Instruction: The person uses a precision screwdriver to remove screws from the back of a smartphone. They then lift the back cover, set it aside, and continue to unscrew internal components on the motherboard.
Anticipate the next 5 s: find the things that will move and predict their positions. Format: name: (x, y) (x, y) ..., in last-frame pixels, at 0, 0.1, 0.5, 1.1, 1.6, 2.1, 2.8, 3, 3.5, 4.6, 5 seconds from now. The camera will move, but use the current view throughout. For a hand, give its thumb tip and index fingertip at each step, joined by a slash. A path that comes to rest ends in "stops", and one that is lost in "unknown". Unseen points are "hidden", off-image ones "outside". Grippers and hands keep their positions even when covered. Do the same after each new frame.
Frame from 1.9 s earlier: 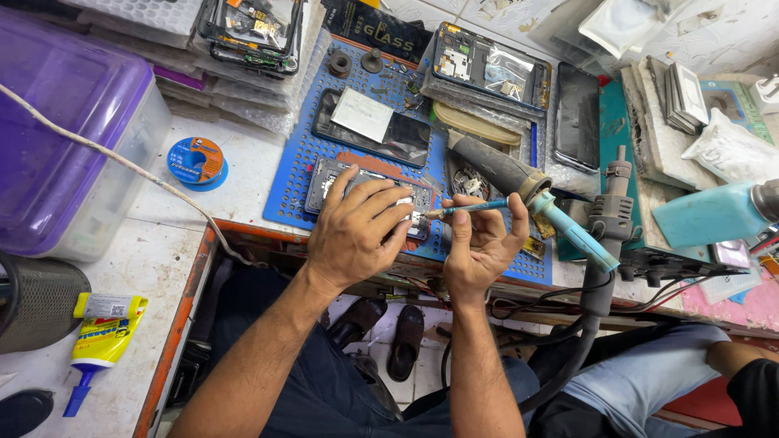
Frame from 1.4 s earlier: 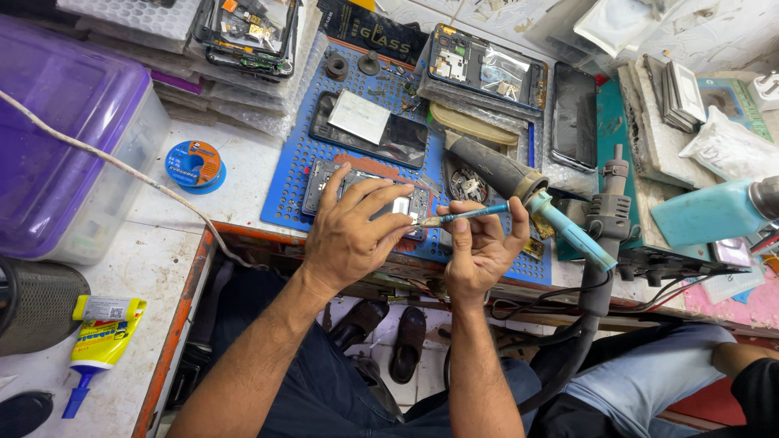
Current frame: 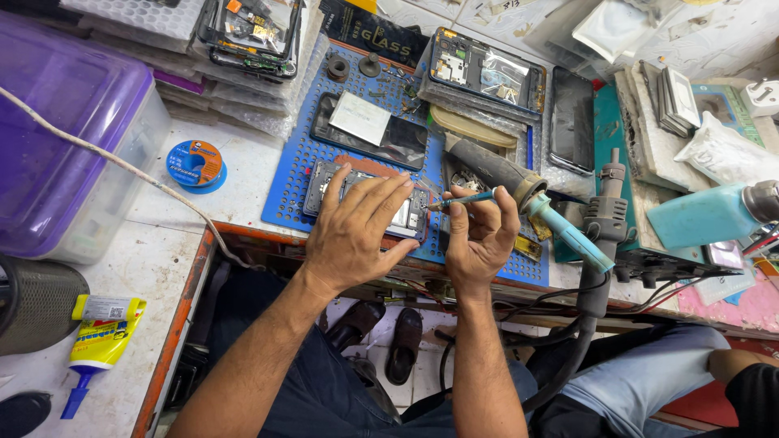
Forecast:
blue precision screwdriver: (464, 200) (462, 199) (455, 195) (444, 183) (443, 184) (447, 182) (460, 204) (460, 206) (473, 219) (464, 217) (461, 218)
left hand: (415, 249)/(408, 184) (415, 249)/(408, 185) (414, 248)/(408, 184) (414, 249)/(408, 185) (414, 246)/(409, 185) (415, 245)/(409, 183) (412, 243)/(407, 185) (414, 240)/(410, 187) (411, 233)/(400, 227) (413, 249)/(412, 194) (413, 249)/(413, 196)
right hand: (455, 209)/(499, 188) (453, 208)/(496, 187) (436, 201)/(478, 181) (436, 196)/(464, 165) (433, 199)/(462, 167) (437, 198)/(470, 166) (449, 213)/(497, 191) (449, 215)/(498, 194) (461, 224)/(516, 208) (455, 224)/(500, 204) (451, 226)/(495, 204)

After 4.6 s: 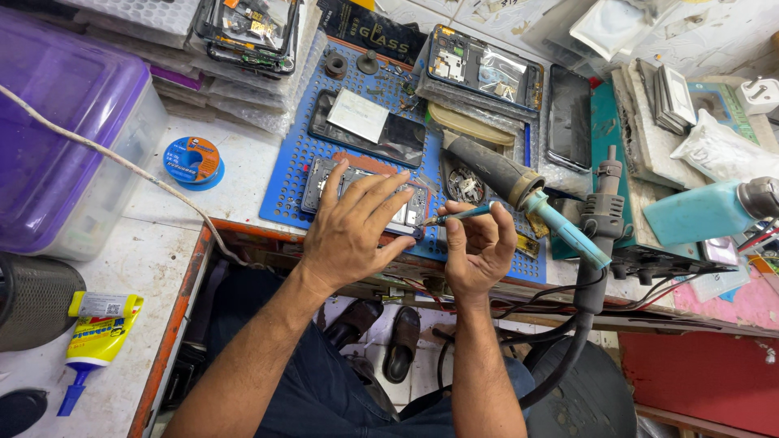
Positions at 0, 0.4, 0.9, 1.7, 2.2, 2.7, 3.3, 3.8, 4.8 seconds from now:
blue precision screwdriver: (460, 215) (457, 216) (452, 214) (439, 209) (445, 199) (443, 197) (450, 212) (456, 203) (459, 215)
left hand: (410, 247)/(409, 192) (410, 247)/(410, 194) (409, 246)/(408, 195) (408, 244)/(410, 197) (391, 220)/(391, 193) (386, 208)/(389, 190) (407, 227)/(410, 202) (407, 227)/(408, 203) (409, 228)/(407, 217)
right hand: (452, 223)/(496, 202) (448, 224)/(492, 202) (431, 219)/(475, 200) (428, 221)/(461, 194) (426, 209)/(459, 193) (428, 207)/(457, 187) (430, 218)/(473, 198) (444, 213)/(491, 194) (450, 222)/(499, 206)

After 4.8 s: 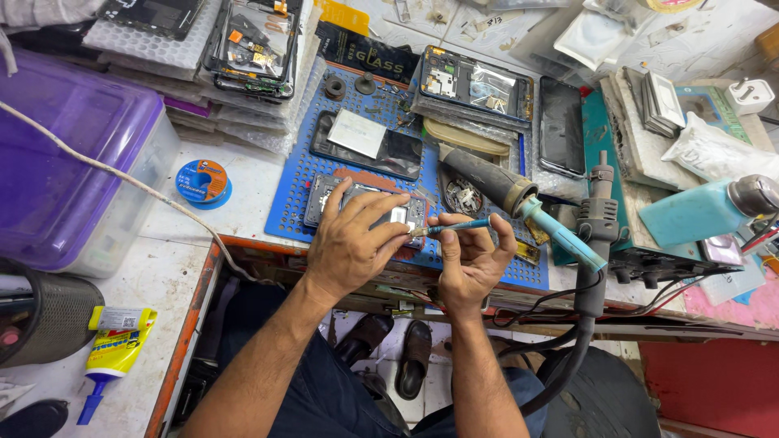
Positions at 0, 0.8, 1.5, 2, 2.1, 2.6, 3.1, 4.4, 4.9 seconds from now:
right hand: (446, 234)/(492, 215) (445, 238)/(491, 220) (442, 242)/(485, 231) (454, 230)/(496, 213) (450, 235)/(496, 218) (443, 239)/(489, 224) (441, 238)/(487, 223) (441, 242)/(489, 231) (438, 245)/(485, 233)

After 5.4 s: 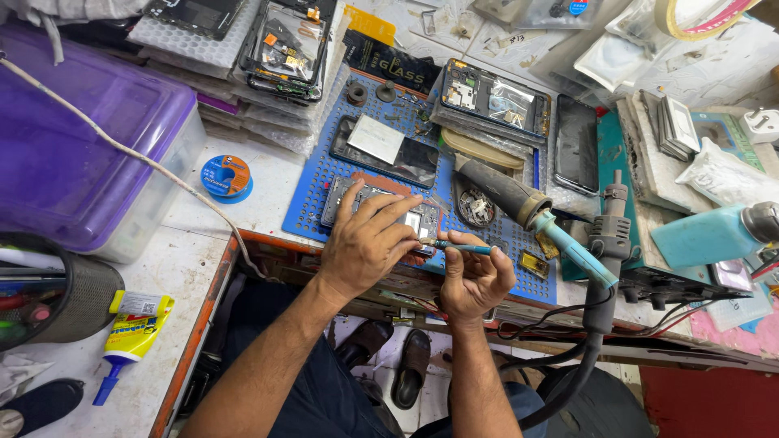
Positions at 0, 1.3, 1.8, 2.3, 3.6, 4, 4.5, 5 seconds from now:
blue precision screwdriver: (459, 247) (457, 243) (128, 300) (205, 258) (461, 242) (448, 220) (446, 224) (440, 234)
right hand: (449, 254)/(493, 249) (447, 246)/(494, 240) (130, 326)/(151, 283) (203, 273)/(229, 246) (456, 248)/(498, 235) (435, 233)/(466, 211) (436, 237)/(465, 217) (436, 241)/(468, 221)

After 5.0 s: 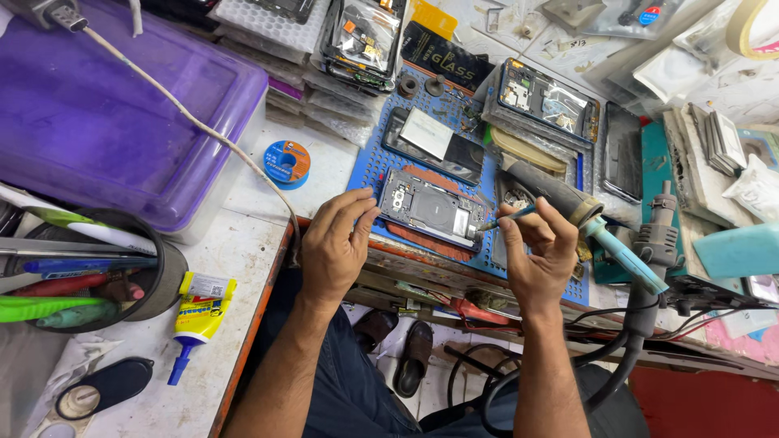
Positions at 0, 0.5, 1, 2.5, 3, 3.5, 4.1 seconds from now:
blue precision screwdriver: (509, 217) (508, 216) (541, 206) (482, 301) (513, 290) (512, 296) (512, 306)
smartphone with exposed back: (432, 209) (432, 209) (432, 209) (443, 276) (444, 324) stops
left hand: (377, 210)/(371, 199) (374, 209)/(371, 196) (381, 210)/(375, 200) (432, 254)/(430, 228) (447, 287)/(446, 278) (463, 304)/(453, 285) (463, 298)/(449, 289)
right hand: (502, 224)/(542, 205) (501, 224)/(538, 203) (519, 213)/(555, 181) (434, 315)/(497, 264) (481, 286)/(475, 265) (475, 295)/(471, 282) (476, 296)/(474, 287)

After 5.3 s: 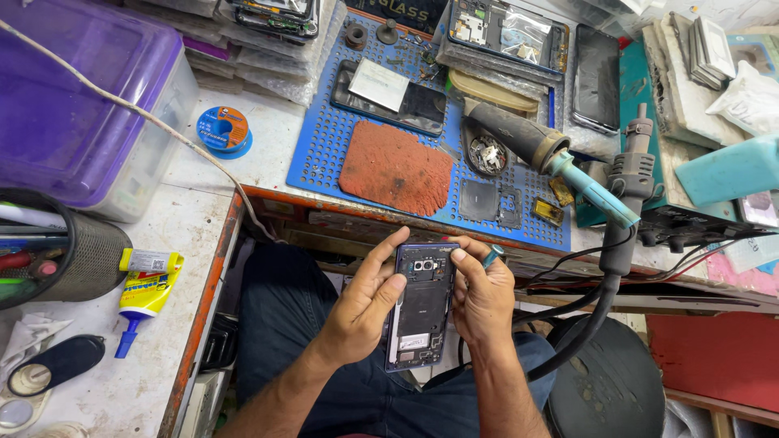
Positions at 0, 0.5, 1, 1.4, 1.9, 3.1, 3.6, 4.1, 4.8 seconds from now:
blue precision screwdriver: (489, 258) (482, 265) (475, 263) (478, 263) (478, 267) (475, 269) (439, 283) (441, 187) (445, 144)
smartphone with exposed back: (420, 304) (408, 301) (402, 292) (402, 297) (403, 300) (403, 312) (382, 275) (404, 197) (408, 187)
left hand: (399, 281)/(406, 234) (385, 265)/(391, 225) (376, 257)/(380, 219) (374, 260)/(380, 221) (374, 265)/(380, 224) (378, 278)/(381, 236) (342, 258)/(333, 219) (361, 240)/(308, 194) (206, 18)/outside
right hand: (456, 253)/(452, 242) (443, 265)/(440, 247) (435, 256)/(433, 239) (444, 263)/(436, 243) (441, 265)/(437, 245) (436, 277)/(437, 262) (390, 319)/(419, 247) (417, 239)/(434, 161) (410, 176)/(425, 122)

